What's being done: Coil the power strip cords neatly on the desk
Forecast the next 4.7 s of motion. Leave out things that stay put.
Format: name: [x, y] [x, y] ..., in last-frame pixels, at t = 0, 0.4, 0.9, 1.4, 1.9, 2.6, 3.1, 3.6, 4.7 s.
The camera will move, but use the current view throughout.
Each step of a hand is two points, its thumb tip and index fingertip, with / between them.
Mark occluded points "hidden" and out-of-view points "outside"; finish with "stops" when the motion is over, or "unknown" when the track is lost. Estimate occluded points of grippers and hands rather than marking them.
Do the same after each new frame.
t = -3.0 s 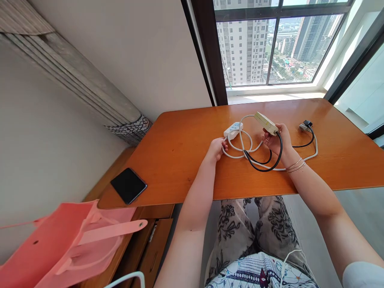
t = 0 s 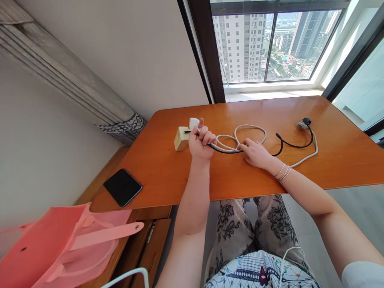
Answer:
yellow power strip with black cord: [182, 138] [173, 140] [160, 143] [160, 144] [160, 144] [156, 146] [158, 145] [160, 144] [166, 145]
white power strip with white cord: [194, 124] [186, 130] [172, 134] [174, 133] [173, 134] [170, 135] [172, 134] [175, 134] [183, 133]
left hand: [196, 125]/[201, 116] [185, 128]/[188, 127] [171, 133]/[174, 130] [172, 131]/[177, 129] [170, 131]/[176, 130] [168, 134]/[173, 132] [168, 133]/[175, 131] [171, 132]/[176, 130] [184, 133]/[186, 131]
right hand: [245, 155]/[238, 149] [273, 137]/[268, 131] [335, 129]/[329, 124] [282, 138]/[289, 113] [273, 135]/[273, 138] [324, 129]/[324, 130] [258, 140]/[259, 120] [243, 150]/[240, 148] [354, 68]/[344, 81]

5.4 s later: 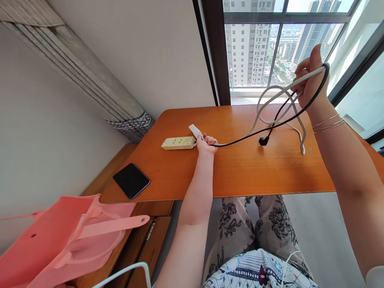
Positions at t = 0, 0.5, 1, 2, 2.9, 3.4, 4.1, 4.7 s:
yellow power strip with black cord: [178, 143] [170, 145] [170, 144] [184, 143] [185, 144] [182, 145] [195, 145] [181, 145]
white power strip with white cord: [196, 131] [189, 132] [189, 131] [202, 133] [201, 131] [200, 128] [205, 133] [205, 133]
left hand: [200, 134]/[204, 135] [191, 137]/[193, 139] [193, 135]/[194, 139] [215, 136]/[214, 140] [277, 104]/[263, 115] [253, 72]/[239, 97] [174, 48]/[183, 80] [272, 77]/[252, 98]
right hand: [315, 33]/[300, 73] [331, 101]/[335, 100] [292, 120]/[292, 122] [332, 72]/[326, 78] [271, 106]/[273, 115] [279, 135]/[278, 138] [312, 126]/[313, 133] [280, 122]/[284, 89]

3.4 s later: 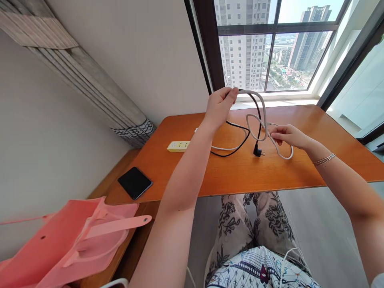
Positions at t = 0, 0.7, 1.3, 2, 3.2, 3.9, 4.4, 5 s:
yellow power strip with black cord: [180, 146] [192, 146] [178, 145] [183, 146] [205, 143] [228, 155] [232, 152] [211, 147]
white power strip with white cord: [197, 131] [202, 136] [202, 135] [201, 134] [224, 145] [234, 155] [239, 156] [238, 151]
left hand: [240, 81]/[230, 102] [172, 64]/[180, 90] [255, 85]/[240, 103] [251, 114]/[247, 107] [216, 105]/[210, 122] [257, 149]/[252, 140] [252, 135]/[247, 138] [247, 129]/[248, 121]
right hand: [270, 135]/[270, 138] [301, 126]/[304, 133] [267, 122]/[270, 93] [281, 83]/[276, 98] [276, 98]/[281, 103] [253, 132]/[251, 130] [248, 116]/[245, 123] [247, 119]/[247, 130]

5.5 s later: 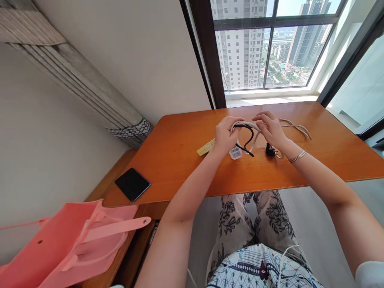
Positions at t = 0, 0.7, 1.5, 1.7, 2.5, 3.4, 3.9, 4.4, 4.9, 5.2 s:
yellow power strip with black cord: [207, 147] [207, 150] [212, 149] [226, 154] [233, 160] [239, 160] [261, 173] [264, 174] [253, 153] [239, 149]
white power strip with white cord: [236, 150] [236, 152] [243, 150] [245, 158] [256, 163] [259, 159] [283, 161] [283, 163] [267, 135] [249, 127]
left hand: [240, 125]/[245, 122] [243, 123]/[243, 124] [251, 130]/[251, 116] [253, 132]/[256, 115] [256, 134]/[250, 133] [268, 145]/[266, 133] [267, 165]/[280, 142] [271, 161]/[271, 145] [250, 135]/[243, 126] [228, 124]/[228, 122]
right hand: [257, 121]/[252, 123] [244, 135]/[244, 120] [253, 131]/[257, 137] [254, 130]/[257, 140] [251, 120]/[262, 113] [309, 52]/[297, 49] [311, 71]/[284, 75] [264, 93]/[260, 104] [256, 130]/[250, 134] [257, 154]/[254, 140]

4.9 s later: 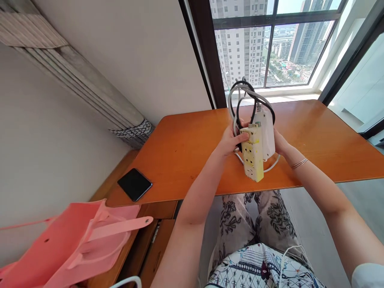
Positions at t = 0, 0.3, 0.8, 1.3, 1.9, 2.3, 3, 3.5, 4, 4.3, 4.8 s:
yellow power strip with black cord: [253, 153] [239, 149] [240, 164] [248, 155] [252, 146] [234, 139] [247, 166] [254, 168] stops
white power strip with white cord: [267, 134] [249, 126] [254, 150] [258, 148] [251, 129] [237, 118] [258, 154] [264, 158] [263, 161] stops
left hand: [250, 135]/[243, 126] [227, 124]/[228, 122] [243, 151]/[240, 138] [252, 141]/[243, 129] [239, 129]/[233, 130] [217, 117]/[225, 123] [245, 147]/[238, 144] [256, 152]/[245, 147] [254, 151]/[244, 150] [255, 153]/[244, 151] [246, 143]/[244, 149]
right hand: [256, 129]/[250, 134] [258, 153]/[255, 140] [276, 125]/[283, 130] [269, 101]/[261, 104] [227, 162]/[224, 136] [243, 173]/[242, 171] [266, 129]/[267, 131] [263, 125]/[264, 123] [253, 128]/[252, 122] [254, 128]/[249, 133] [249, 130]/[261, 133]

